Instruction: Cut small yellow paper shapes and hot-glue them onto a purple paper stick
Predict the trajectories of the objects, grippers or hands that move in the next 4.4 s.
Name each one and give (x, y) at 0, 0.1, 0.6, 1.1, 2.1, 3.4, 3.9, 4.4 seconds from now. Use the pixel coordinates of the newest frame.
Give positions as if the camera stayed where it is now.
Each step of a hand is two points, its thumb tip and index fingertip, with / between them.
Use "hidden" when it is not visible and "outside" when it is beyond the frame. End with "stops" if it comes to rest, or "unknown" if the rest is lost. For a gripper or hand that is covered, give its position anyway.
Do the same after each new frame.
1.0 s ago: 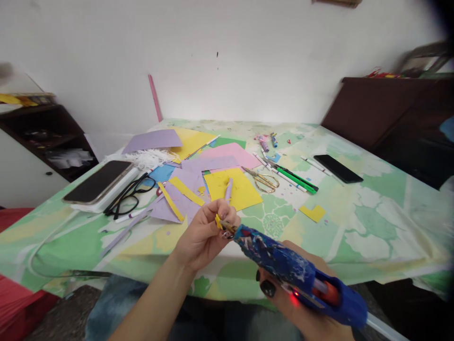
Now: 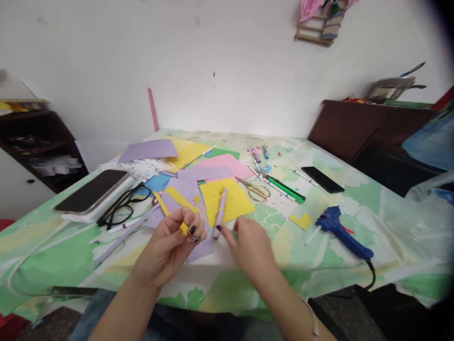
purple paper stick: (221, 212) (220, 211) (239, 206) (244, 210) (245, 210) stops
small yellow paper cutout: (184, 229) (176, 232) (177, 236) (205, 220) (242, 199) stops
left hand: (193, 226)/(186, 228) (185, 228)/(178, 231) (190, 233)/(180, 233) (239, 194)/(233, 193) stops
right hand: (225, 225)/(234, 231) (214, 219)/(222, 222) (242, 212)/(235, 216) (248, 228)/(242, 222) stops

